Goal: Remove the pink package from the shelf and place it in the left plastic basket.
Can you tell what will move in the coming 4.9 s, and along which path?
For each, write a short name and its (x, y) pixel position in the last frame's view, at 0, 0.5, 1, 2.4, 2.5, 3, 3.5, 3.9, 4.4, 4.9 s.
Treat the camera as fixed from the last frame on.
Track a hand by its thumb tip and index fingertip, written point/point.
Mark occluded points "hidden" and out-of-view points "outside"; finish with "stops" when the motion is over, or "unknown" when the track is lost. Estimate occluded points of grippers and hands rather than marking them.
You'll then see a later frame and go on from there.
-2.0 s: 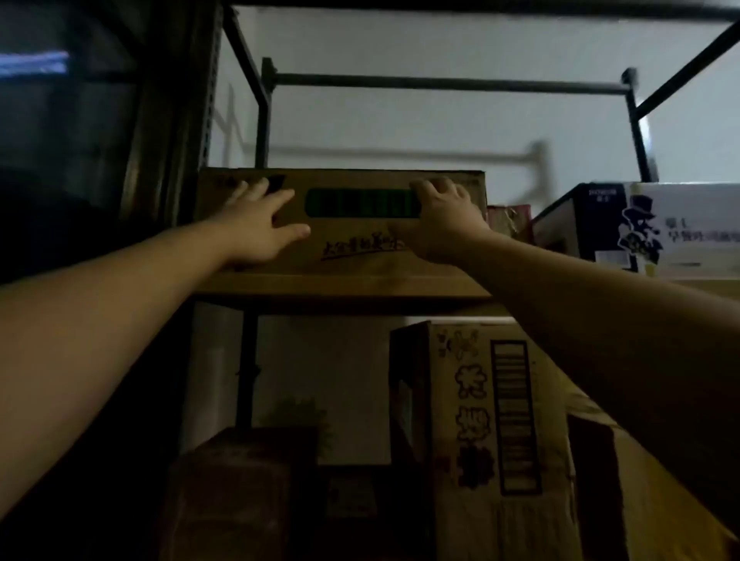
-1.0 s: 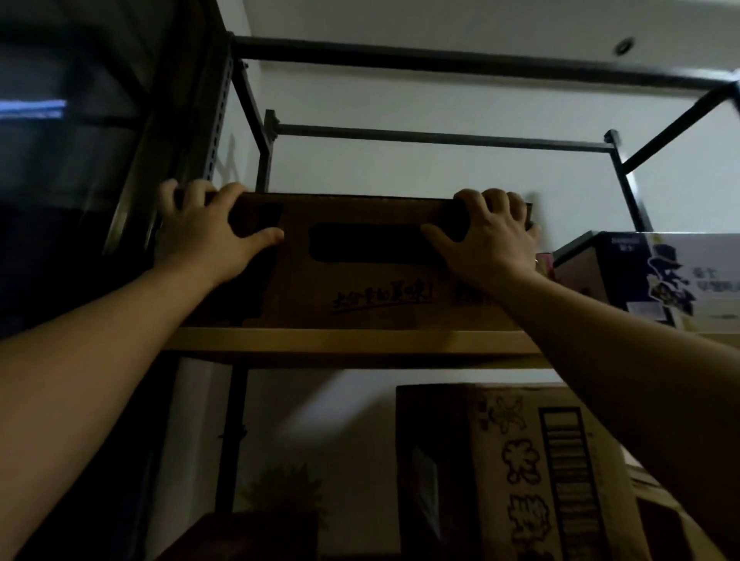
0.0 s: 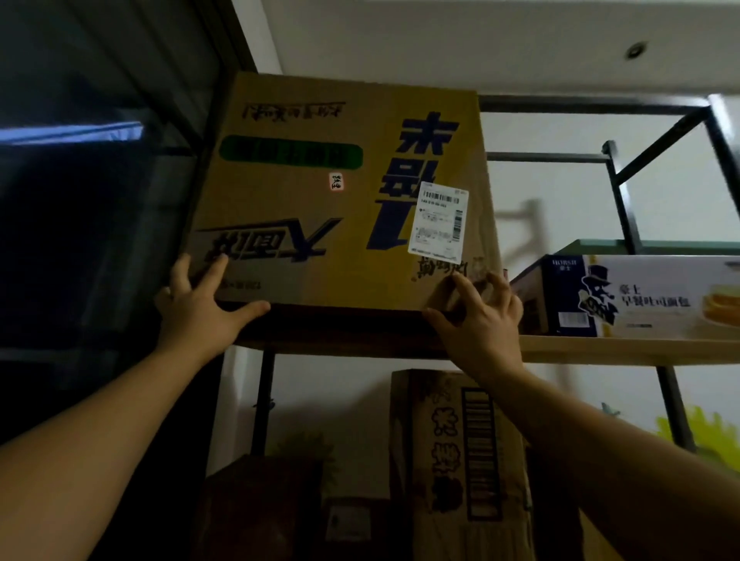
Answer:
large brown noodle carton with green stripe: (345, 208) (349, 224) (353, 265) (353, 288) stops
pink package: (479, 288) (479, 288) (479, 288) (479, 288) (479, 288) (497, 306) (528, 292) (542, 283) (629, 269) (659, 295)
left hand: (265, 300)/(220, 253) (263, 265)/(225, 237) (284, 253)/(261, 229) (318, 268)/(294, 232) (351, 273)/(333, 235) (468, 284)/(455, 248) (488, 281)/(495, 272) (505, 307)/(491, 278) (552, 293)/(514, 280) (557, 331)/(531, 291)
right hand: (426, 310)/(456, 268) (431, 277)/(460, 247) (438, 260)/(459, 241) (420, 276)/(444, 240) (445, 282)/(465, 247) (471, 290)/(479, 270) (492, 300)/(506, 273) (491, 336)/(520, 281) (585, 318)/(609, 269) (611, 331)/(622, 310)

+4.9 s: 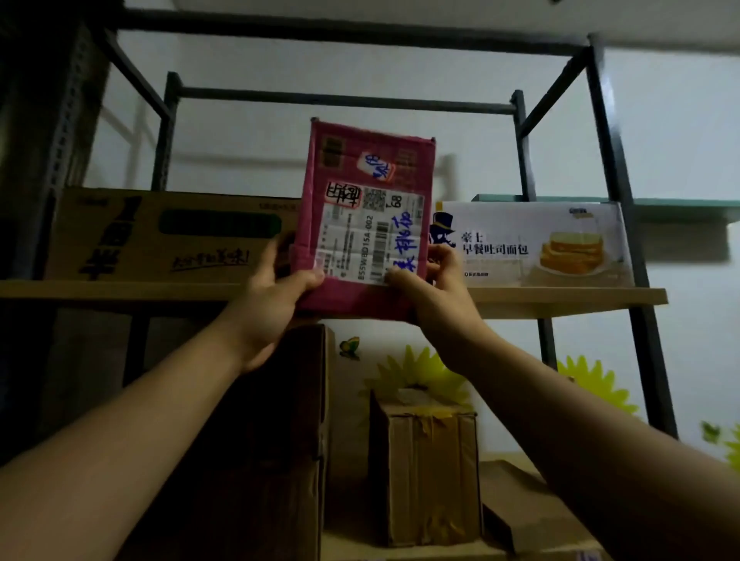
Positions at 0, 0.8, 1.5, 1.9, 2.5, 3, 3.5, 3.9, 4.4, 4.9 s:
pink package: (364, 220) (347, 263) (413, 378) outside hidden hidden hidden hidden hidden hidden
left hand: (324, 272)/(310, 230) (288, 260)/(250, 262) (365, 376)/(330, 360) outside unknown
right hand: (386, 272)/(410, 251) (411, 295)/(422, 285) (474, 438)/(477, 399) outside unknown

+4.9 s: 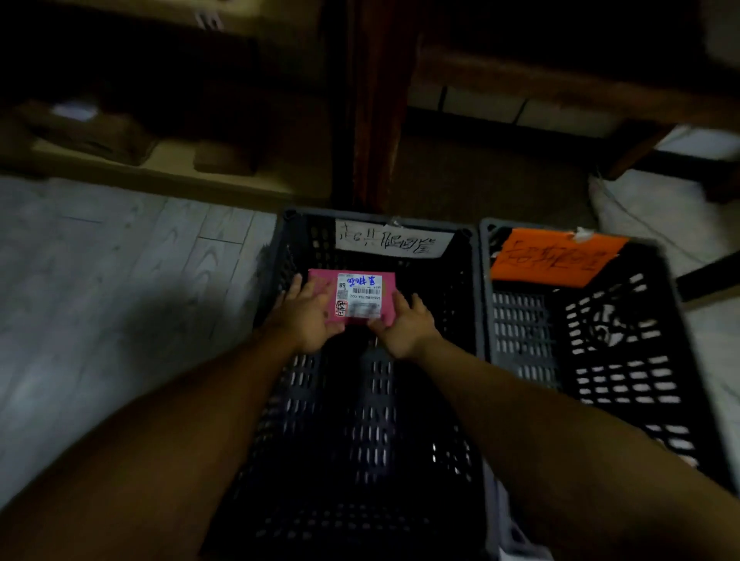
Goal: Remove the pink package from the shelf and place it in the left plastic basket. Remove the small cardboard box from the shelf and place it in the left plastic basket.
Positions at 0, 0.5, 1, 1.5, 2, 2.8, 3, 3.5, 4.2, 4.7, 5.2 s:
pink package: (351, 296) (335, 294) stops

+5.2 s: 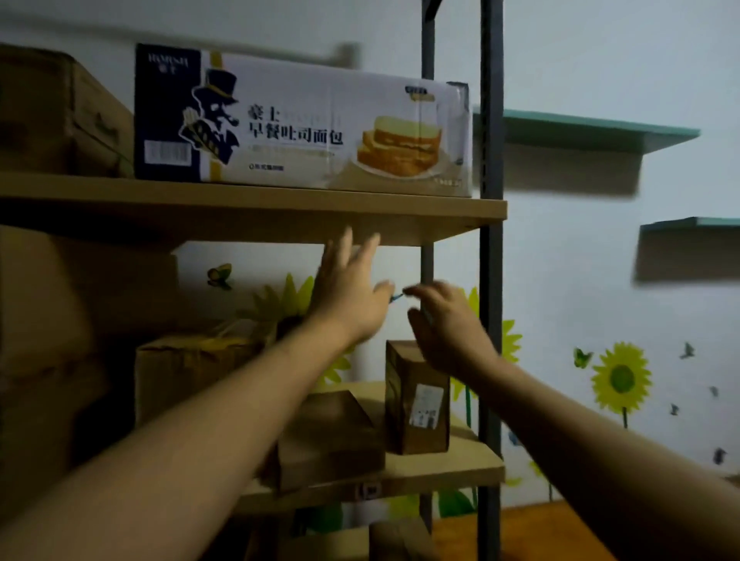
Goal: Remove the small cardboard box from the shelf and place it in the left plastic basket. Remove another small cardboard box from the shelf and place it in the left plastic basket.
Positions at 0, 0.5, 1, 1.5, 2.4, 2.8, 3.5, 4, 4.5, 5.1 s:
small square cardboard box: (417, 397) (431, 377) (433, 352) (432, 368) outside outside outside outside outside hidden
left hand: (389, 274)/(374, 224) (408, 360)/(410, 344) (400, 372)/(387, 354) (387, 405)/(365, 351) outside outside outside unknown
right hand: (408, 307)/(406, 286) (415, 393)/(432, 367) (464, 369)/(481, 347) (462, 406)/(491, 371) outside outside outside unknown

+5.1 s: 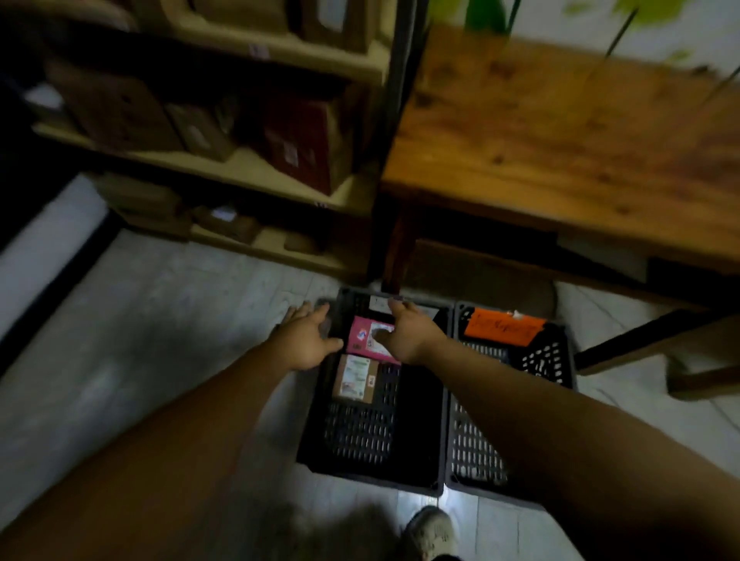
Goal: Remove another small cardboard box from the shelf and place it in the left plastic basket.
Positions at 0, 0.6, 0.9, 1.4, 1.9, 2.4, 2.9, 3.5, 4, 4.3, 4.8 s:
left hand: (343, 336)/(322, 294) outside unknown
right hand: (373, 329)/(391, 293) outside unknown

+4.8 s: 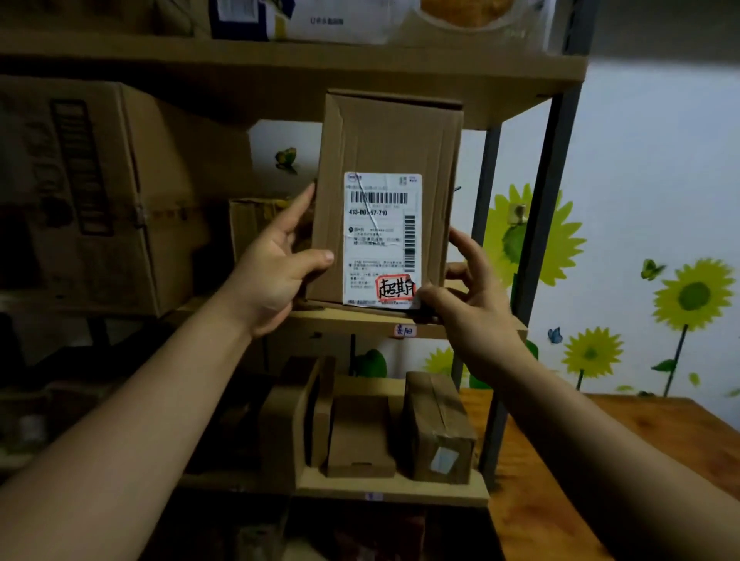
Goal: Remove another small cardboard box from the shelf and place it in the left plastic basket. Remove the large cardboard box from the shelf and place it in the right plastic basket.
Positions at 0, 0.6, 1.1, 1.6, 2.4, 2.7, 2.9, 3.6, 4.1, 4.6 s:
flat rectangular cardboard box: (384, 202) (460, 367) outside outside outside outside outside outside outside hidden
left hand: (327, 253)/(314, 182) (388, 427)/(367, 334) outside outside unknown
right hand: (418, 288)/(447, 224) (507, 445)/(536, 387) outside outside outside outside outside outside outside (343, 303)/(358, 249)

